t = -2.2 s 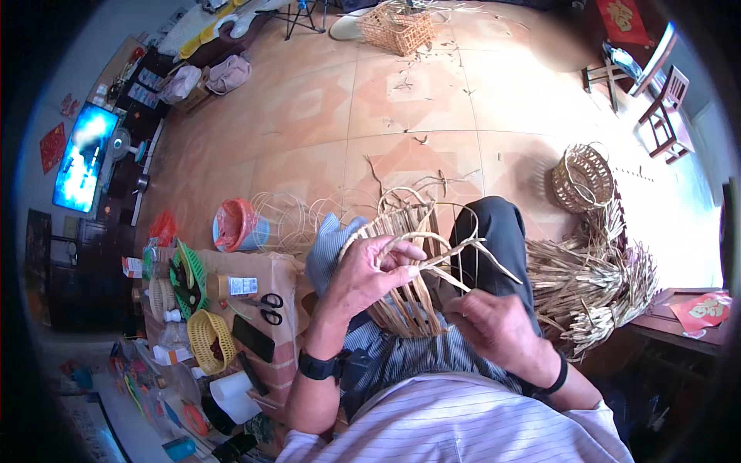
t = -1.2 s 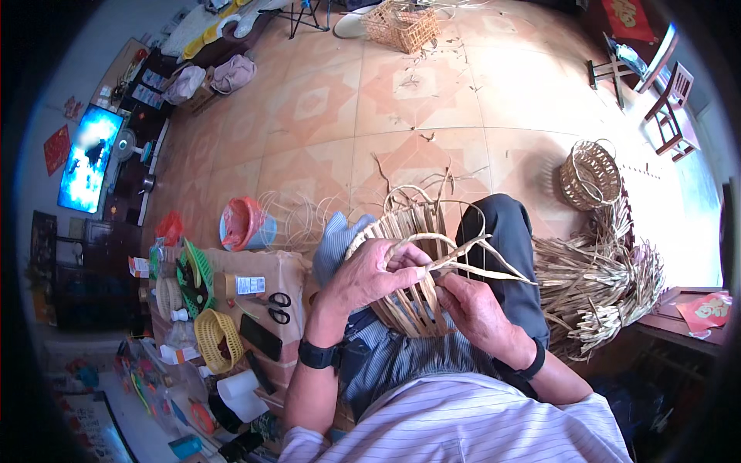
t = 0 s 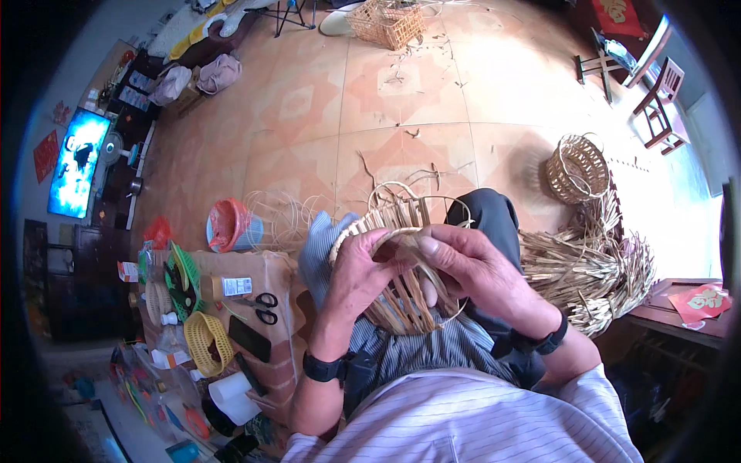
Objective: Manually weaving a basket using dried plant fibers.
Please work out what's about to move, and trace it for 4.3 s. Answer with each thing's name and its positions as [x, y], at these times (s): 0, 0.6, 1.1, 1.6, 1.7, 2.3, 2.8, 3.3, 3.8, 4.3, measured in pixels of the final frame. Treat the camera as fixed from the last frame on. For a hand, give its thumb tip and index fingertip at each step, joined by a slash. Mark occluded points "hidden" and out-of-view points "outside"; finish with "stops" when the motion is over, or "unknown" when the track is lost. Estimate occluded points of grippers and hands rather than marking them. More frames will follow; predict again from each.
long dried fiber strand: [428, 269] [439, 244] [449, 211] [486, 184] [469, 195] [445, 273] [426, 277] [433, 280] [432, 281] [436, 274]
left hand: [415, 257]/[411, 242] [429, 251]/[410, 243] [436, 257]/[416, 227] [438, 259]/[424, 236] [431, 260]/[415, 240] [434, 260]/[431, 236] [417, 272]/[416, 241] [415, 272]/[412, 238] [416, 274]/[409, 228] [419, 270]/[412, 229]
right hand: [427, 237]/[409, 264] [442, 253]/[417, 240] [435, 194]/[437, 198] [501, 144]/[504, 147] [498, 144]/[502, 144] [449, 281]/[448, 270] [427, 293]/[435, 285] [439, 290]/[441, 296] [436, 288]/[440, 297] [450, 275]/[440, 295]

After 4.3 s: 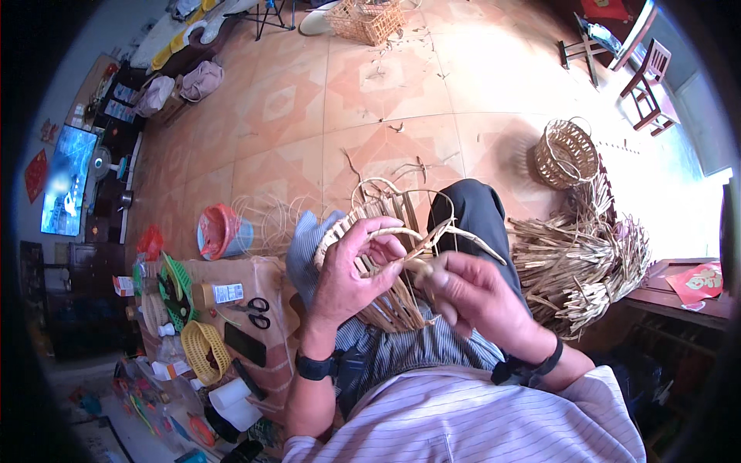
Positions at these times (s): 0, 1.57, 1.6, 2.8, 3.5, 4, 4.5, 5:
long dried fiber strand: [421, 270] [437, 285] [436, 285] [417, 264] [427, 278] [433, 279] [429, 280] [422, 277]
left hand: [404, 265]/[395, 224] [379, 236]/[361, 208] [383, 239]/[366, 210] [407, 255]/[405, 226] [409, 240]/[401, 209] [413, 227]/[404, 194] [412, 228]/[397, 193] [368, 211]/[356, 184]
right hand: [436, 269]/[427, 291] [388, 227]/[395, 217] [388, 223]/[395, 214] [420, 285]/[427, 278] [435, 303]/[442, 297] [448, 308]/[451, 299] [443, 307]/[442, 296] [446, 309]/[442, 296]

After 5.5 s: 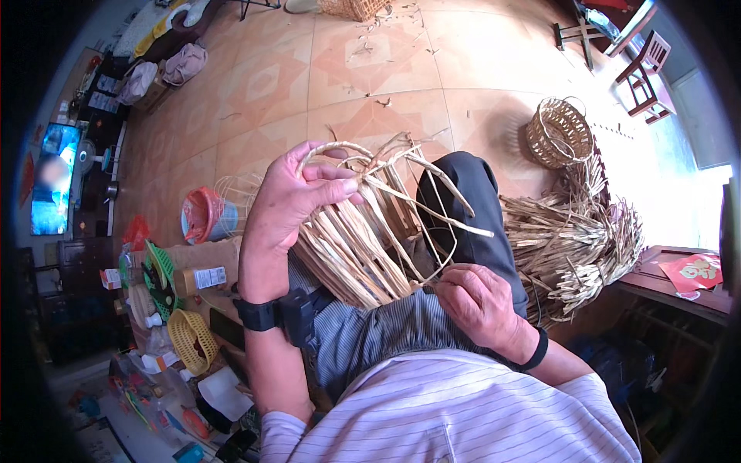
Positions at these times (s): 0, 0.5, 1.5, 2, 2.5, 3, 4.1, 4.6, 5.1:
partly woven wire-frame basket: [370, 229] [366, 234] [368, 237] [366, 241] [369, 245] [369, 243] [371, 248] [377, 245] [377, 235]
long dried fiber strand: [415, 272] [438, 300] [422, 293] [423, 295] [432, 325] [437, 324] [400, 261] [402, 260] [411, 266]
left hand: [353, 186]/[340, 153] [357, 192]/[351, 154] [359, 197]/[352, 159] [364, 204]/[355, 165] [366, 208]/[358, 170] [364, 207]/[355, 167] [375, 219]/[363, 182] [376, 220]/[367, 193] [393, 246]/[389, 231]
right hand: [443, 294]/[441, 285] [439, 284]/[417, 306] [426, 309]/[446, 303] [426, 322]/[446, 315] [448, 366]/[455, 356] [473, 372]/[471, 358] [369, 201]/[375, 187] [361, 195]/[374, 176] [399, 243]/[389, 217]

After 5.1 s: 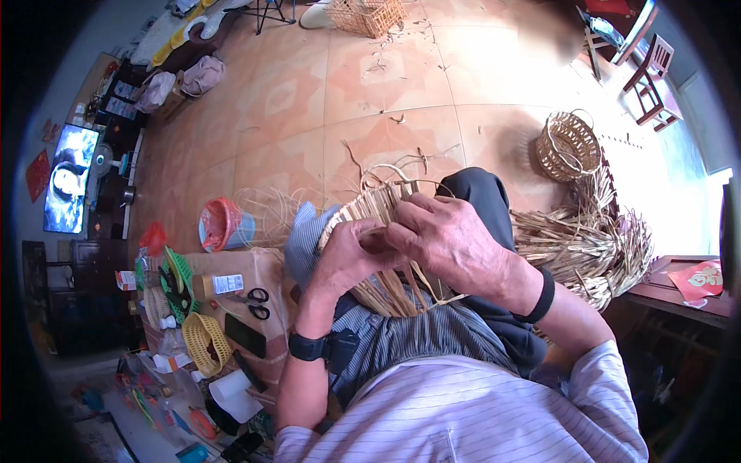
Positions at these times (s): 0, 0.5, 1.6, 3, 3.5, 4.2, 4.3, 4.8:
long dried fiber strand: [419, 278] [422, 260] [420, 237] [436, 224] [446, 230] [428, 273] [423, 271] [414, 244]
left hand: [403, 260]/[399, 246] [420, 254]/[417, 232] [423, 251]/[421, 235] [423, 254]/[412, 236] [421, 250]/[419, 236] [404, 256]/[409, 244] [401, 258]/[407, 243] [381, 266]/[386, 242]
right hand: [408, 257]/[399, 233] [426, 249]/[419, 236] [422, 223]/[427, 220] [430, 236]/[419, 230] [422, 233]/[417, 231] [445, 270]/[448, 252] [438, 282]/[443, 263] [409, 279]/[411, 260]

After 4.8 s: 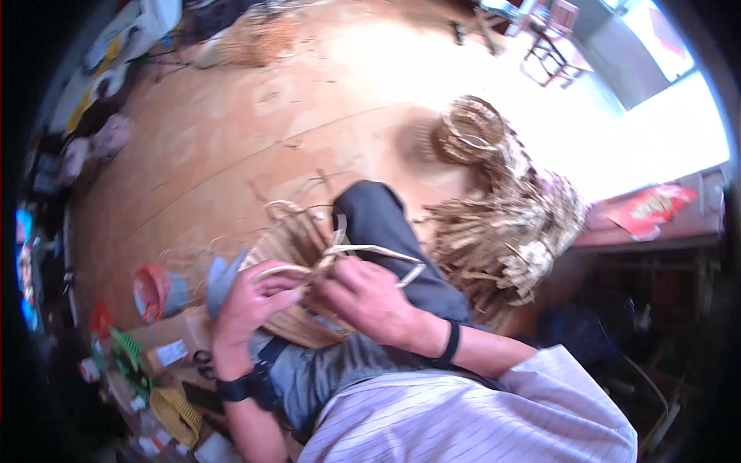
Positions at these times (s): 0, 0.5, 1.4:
partly woven wire-frame basket: [296, 280] [312, 270] [312, 273]
long dried fiber strand: [324, 269] [318, 274] [343, 299]
right hand: [329, 304]/[325, 285] [328, 304]/[334, 292] [480, 256]/[482, 255]

